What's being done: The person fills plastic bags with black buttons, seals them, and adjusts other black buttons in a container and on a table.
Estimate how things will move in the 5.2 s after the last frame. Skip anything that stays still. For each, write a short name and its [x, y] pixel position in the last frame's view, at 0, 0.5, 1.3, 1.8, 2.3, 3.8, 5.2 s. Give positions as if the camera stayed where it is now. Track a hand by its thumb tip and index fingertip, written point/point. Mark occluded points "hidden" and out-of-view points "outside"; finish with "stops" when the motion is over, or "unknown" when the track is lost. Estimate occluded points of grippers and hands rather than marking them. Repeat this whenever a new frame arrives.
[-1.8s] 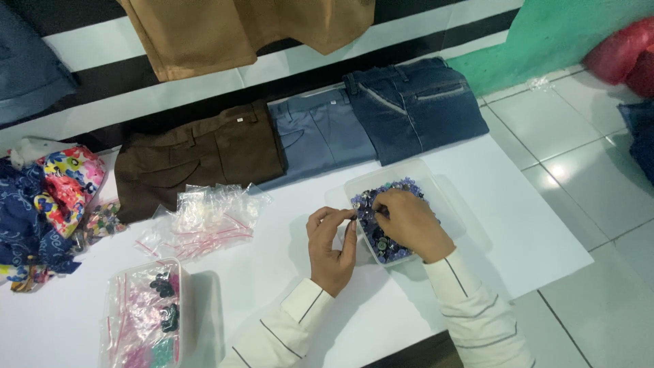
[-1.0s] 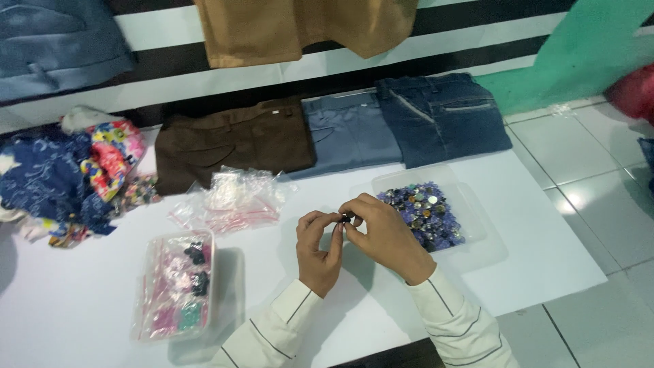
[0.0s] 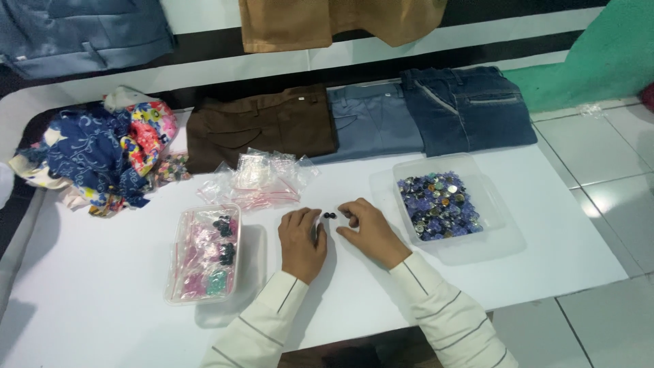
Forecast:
left hand: [320, 226]/[320, 214] [391, 238]/[410, 224] [409, 198]/[403, 200] [418, 193]/[419, 190] [412, 193]/[411, 197] [415, 175]/[422, 165] [411, 177]/[418, 163]
right hand: [340, 229]/[340, 210] [424, 236]/[421, 221] [453, 211]/[453, 227] [458, 207]/[448, 180] [462, 205]/[448, 182] [436, 179]/[430, 169] [431, 181]/[423, 174]

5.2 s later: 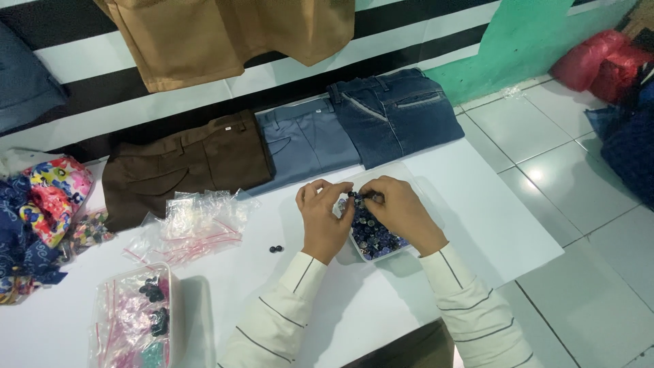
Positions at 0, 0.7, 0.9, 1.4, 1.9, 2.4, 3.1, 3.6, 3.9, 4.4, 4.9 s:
black button: [352, 194] [277, 229] [263, 239] [270, 242] stops
black button: [362, 195] [298, 223] [283, 233] [278, 238] stops
left hand: [350, 199]/[353, 184] [276, 234]/[278, 223] [260, 247]/[263, 232] [263, 251]/[267, 235] [263, 251]/[265, 236] [262, 271]/[263, 251] [374, 248]/[378, 246] [370, 217]/[371, 216] [367, 210]/[373, 203] [382, 207]/[398, 191] [372, 200]/[375, 204]
right hand: [369, 201]/[360, 193] [300, 230]/[288, 222] [284, 238]/[275, 233] [280, 241]/[271, 232] [280, 242]/[274, 236] [298, 265]/[295, 248] [415, 242]/[406, 241] [404, 230]/[409, 248] [401, 231]/[397, 223] [395, 231]/[403, 249] [397, 233]/[404, 249]

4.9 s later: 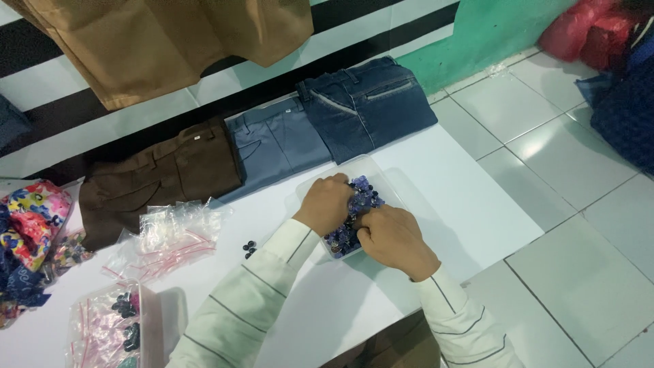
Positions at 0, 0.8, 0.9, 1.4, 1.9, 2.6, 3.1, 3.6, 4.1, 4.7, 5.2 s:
left hand: [343, 198]/[348, 201] [361, 192]/[364, 191] [371, 193]/[369, 188] [363, 193]/[358, 187] [333, 203]/[330, 201] [321, 201]/[323, 195] stops
right hand: [364, 229]/[373, 246] [365, 228]/[374, 244] [363, 228]/[373, 244] [359, 227]/[372, 244] [355, 207]/[349, 201] [350, 193]/[346, 190] [357, 190]/[351, 186] [348, 194]/[343, 185] [358, 188]/[349, 188] [352, 196]/[348, 191] [351, 202]/[346, 197]

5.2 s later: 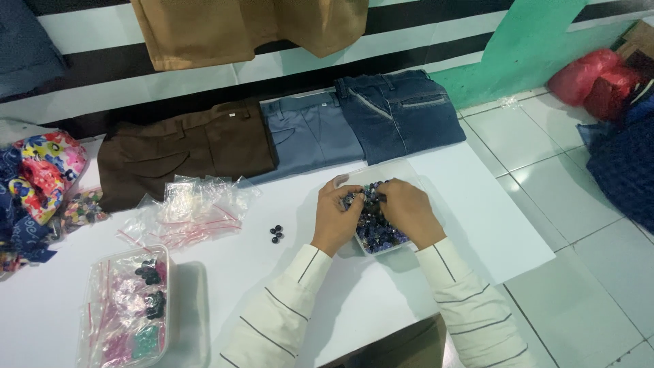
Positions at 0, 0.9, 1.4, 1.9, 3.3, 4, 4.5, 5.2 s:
black button: hidden hidden [356, 188] [352, 189] [349, 187] [322, 221] [272, 251] [272, 249]
black button: hidden hidden hidden hidden hidden [337, 211] [281, 247] [276, 252]
left hand: [360, 195]/[363, 189] [359, 196]/[364, 189] [354, 193]/[357, 187] [349, 193]/[351, 186] [349, 191]/[351, 184] [321, 226]/[321, 220] [269, 263]/[266, 256] [270, 259]/[268, 254]
right hand: [384, 202]/[378, 197] [394, 194]/[386, 189] [373, 191]/[372, 187] [373, 197]/[370, 191] [378, 195]/[374, 196] [341, 216]/[333, 211] [286, 252]/[280, 248] [281, 258]/[277, 253]

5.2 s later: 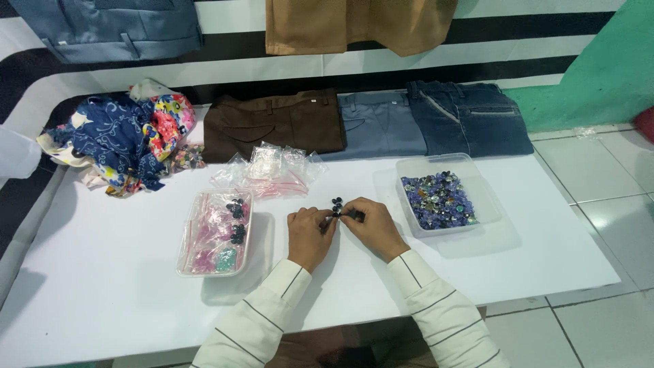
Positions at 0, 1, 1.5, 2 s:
left hand: [333, 219]/[331, 216] [329, 216]/[330, 210] [326, 211]/[328, 202] [332, 213]/[333, 199]
right hand: [345, 217]/[342, 213] [352, 214]/[341, 206] [353, 205]/[342, 198] [355, 208]/[345, 199]

